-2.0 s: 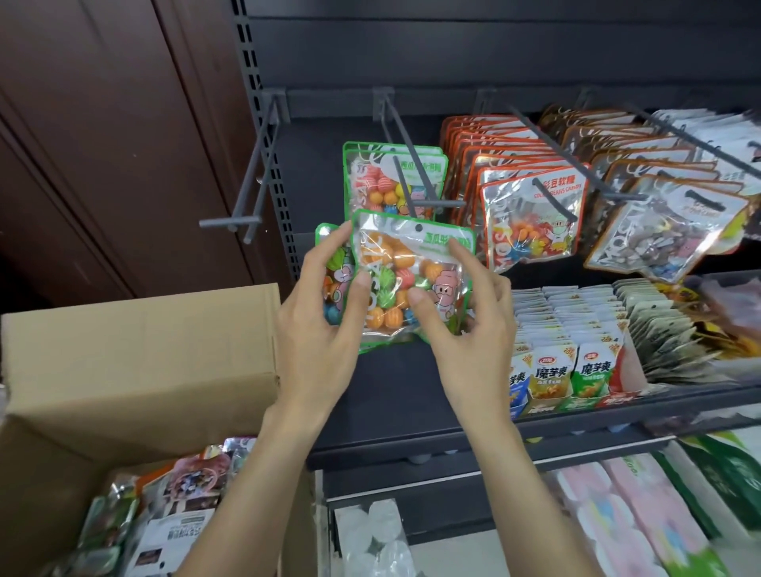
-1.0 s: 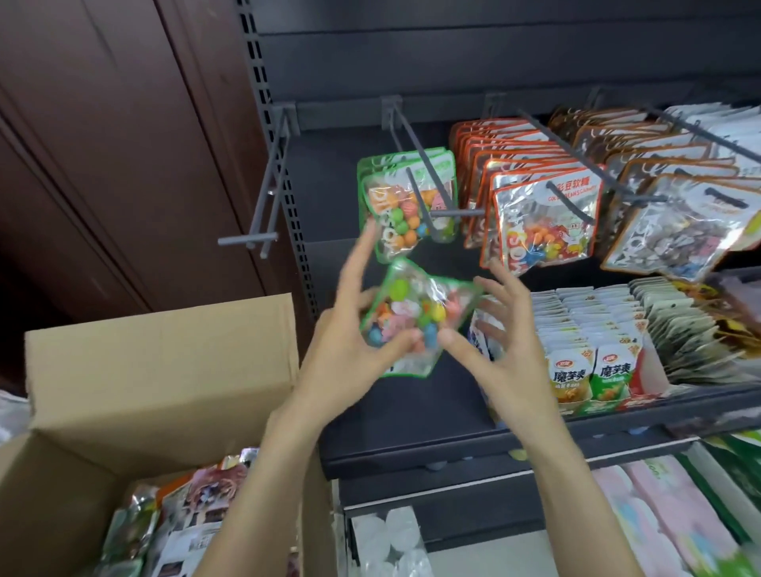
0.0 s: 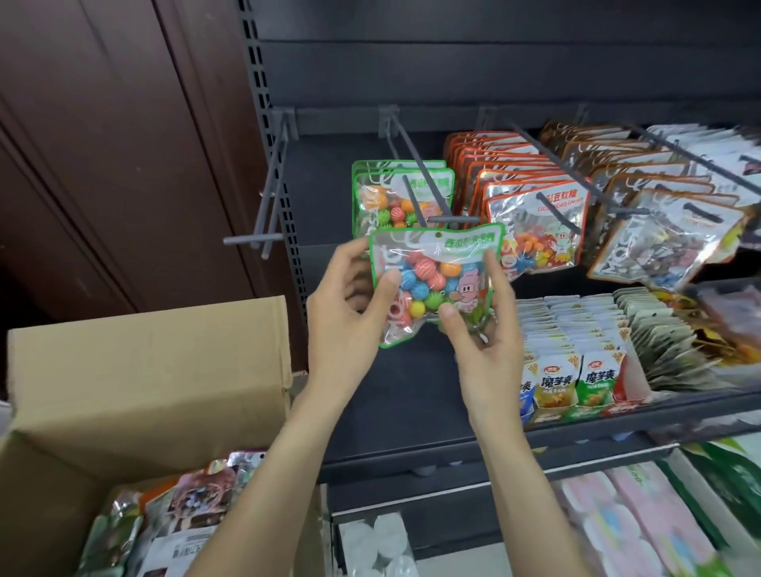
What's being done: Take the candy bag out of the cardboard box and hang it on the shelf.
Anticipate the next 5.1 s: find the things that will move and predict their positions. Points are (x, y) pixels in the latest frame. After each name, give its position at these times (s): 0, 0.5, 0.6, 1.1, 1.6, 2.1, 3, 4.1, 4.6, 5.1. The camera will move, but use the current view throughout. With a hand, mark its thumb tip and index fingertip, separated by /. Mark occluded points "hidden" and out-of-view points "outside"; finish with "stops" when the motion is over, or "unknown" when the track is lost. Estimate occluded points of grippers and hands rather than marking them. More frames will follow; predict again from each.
green-edged bag of candy balls: (434, 281) (426, 286) (427, 286) (423, 291) (423, 284) (396, 197) (402, 206) stops
left hand: (397, 270)/(388, 242) (393, 267)/(373, 220) (395, 265)/(387, 220) (415, 264)/(393, 210) (410, 256)/(385, 200) (380, 189)/(376, 168) (259, 365)/(273, 354) (118, 558)/(135, 504) (105, 572)/(151, 532) (59, 459)/(69, 449)
right hand: (442, 303)/(490, 250) (429, 315)/(470, 264) (430, 315)/(472, 265) (429, 312)/(468, 262) (424, 303)/(466, 256) (395, 237)/(424, 201) (354, 379)/(343, 347) (173, 557)/(192, 518) (171, 554)/(189, 509) (76, 483)/(152, 407)

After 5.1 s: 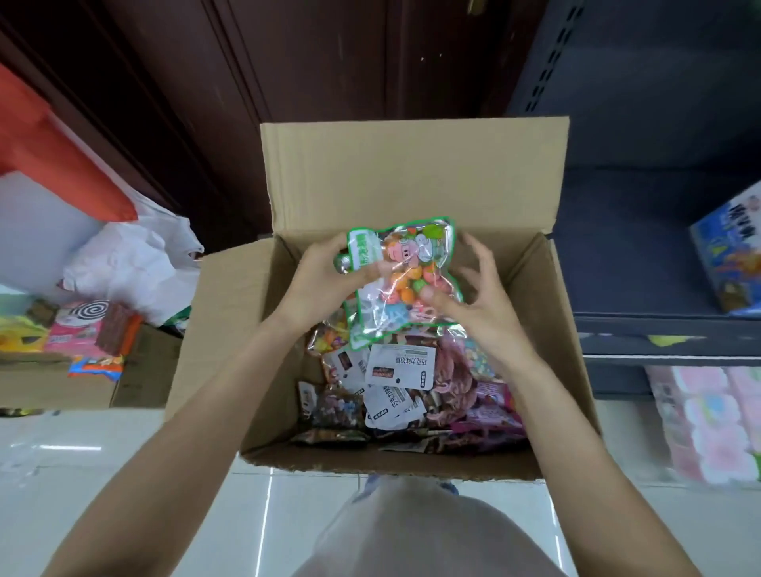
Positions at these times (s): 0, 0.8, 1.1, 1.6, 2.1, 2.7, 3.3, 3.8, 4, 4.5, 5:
green-edged bag of candy balls: (398, 289) (595, 288) outside outside outside outside outside outside outside outside outside
green-edged bag of candy balls: (433, 238) (470, 243) (582, 224) (748, 182) outside outside outside outside outside (744, 112) outside
left hand: (397, 267)/(389, 259) (518, 291)/(497, 204) (612, 273)/(619, 201) outside outside outside outside outside outside outside outside
right hand: (416, 292)/(453, 230) (560, 305)/(653, 214) outside outside outside outside outside outside outside outside outside

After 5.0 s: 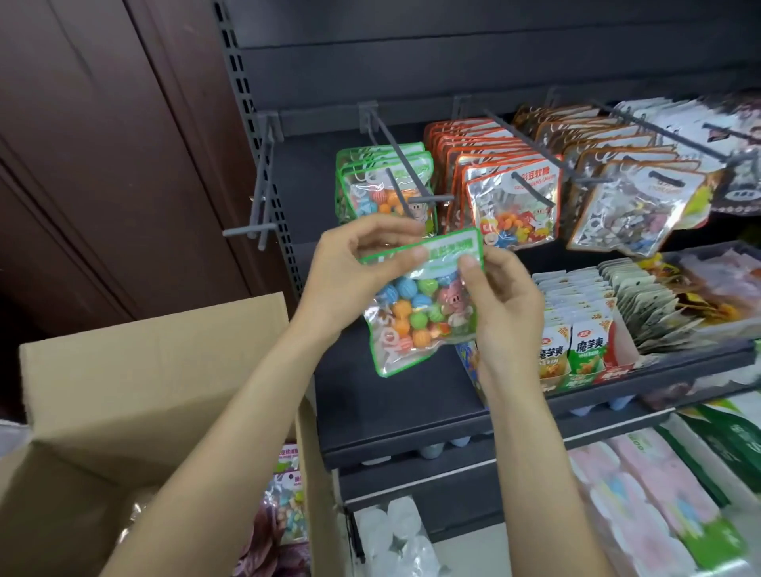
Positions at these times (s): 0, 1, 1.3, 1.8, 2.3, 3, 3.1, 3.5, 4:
green-edged bag of candy balls: (422, 301) (418, 270) (401, 229) (397, 209) stops
white and pink chocolate candy bag: (212, 526) (212, 526) (212, 526) (212, 526) (212, 526) (212, 526) (212, 526) (213, 517) (197, 470)
left hand: (425, 251)/(423, 232) (412, 224)/(411, 215) (389, 188)/(389, 180) (363, 254)/(363, 212) (137, 508)/(154, 487) (204, 571)/(218, 498) (206, 575)/(219, 497) (202, 573)/(216, 493) (102, 483)/(116, 448)
right hand: (459, 257)/(460, 252) (450, 219)/(449, 190) (397, 233)/(435, 174) (397, 269)/(417, 231) (202, 477)/(192, 462) (221, 535)/(246, 485) (222, 528)/(252, 478) (232, 505)/(244, 494) (227, 468)/(222, 463)

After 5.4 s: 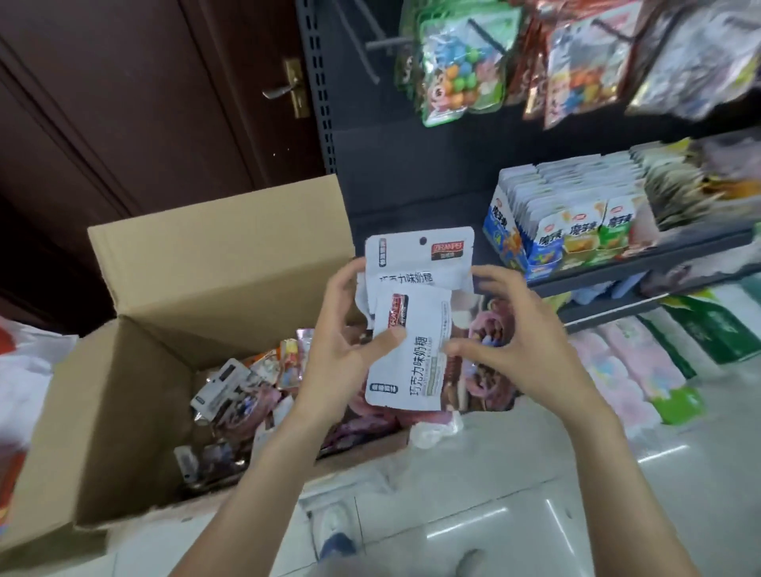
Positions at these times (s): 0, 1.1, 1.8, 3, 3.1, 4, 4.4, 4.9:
white and pink chocolate candy bag: (438, 349) outside outside outside outside outside stops
white and pink chocolate candy bag: (419, 256) outside outside outside outside outside outside outside
white and pink chocolate candy bag: hidden outside outside outside (751, 161) outside outside outside
left hand: (407, 325)/(378, 261) outside outside outside (754, 129)/outside outside outside outside
right hand: (439, 347)/(460, 272) outside outside outside outside outside outside outside

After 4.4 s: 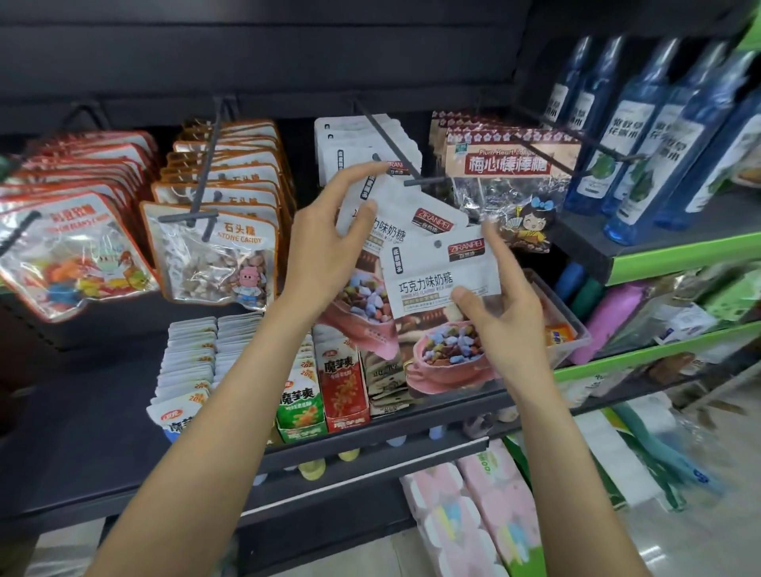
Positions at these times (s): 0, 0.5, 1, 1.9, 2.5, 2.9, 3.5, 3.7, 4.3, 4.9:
white and pink chocolate candy bag: (380, 256) (377, 240) (383, 197) (357, 170) hidden hidden hidden hidden hidden hidden
white and pink chocolate candy bag: (446, 309) (432, 304) (458, 276) (418, 231) (390, 203) (388, 215) stops
left hand: (370, 203)/(382, 167) (382, 207)/(378, 174) (367, 200)/(350, 148) (381, 221)/(371, 185) (377, 216)/(345, 156) (388, 242)/(349, 192) (147, 573)/(165, 534) outside outside outside
right hand: (456, 287)/(485, 222) (444, 277)/(447, 218) (466, 242)/(472, 196) (417, 201)/(418, 172) (400, 210)/(412, 180) (428, 246)/(425, 217) (235, 521)/(238, 497) outside outside outside

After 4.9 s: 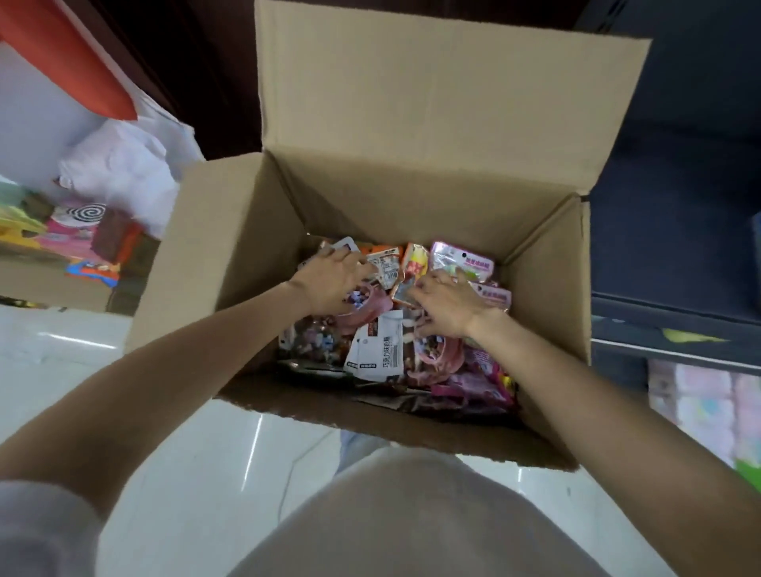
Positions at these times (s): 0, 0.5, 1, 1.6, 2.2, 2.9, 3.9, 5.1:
white and pink chocolate candy bag: (357, 295) (357, 295) (355, 274) (349, 245) (336, 240) (527, 322) outside hidden
pair of white and pink chocolate candy bags: (402, 350) (402, 350) (393, 350) (406, 350) (407, 358) (731, 420) outside outside
left hand: (358, 304)/(376, 263) (348, 278)/(383, 264) (357, 266)/(381, 256) (348, 230)/(335, 208) (330, 228)/(321, 207) (509, 299)/(507, 234) outside unknown
right hand: (410, 334)/(403, 286) (390, 366)/(401, 305) (395, 335)/(409, 311) (392, 342)/(407, 320) (393, 363)/(415, 313) outside/(743, 383) outside outside

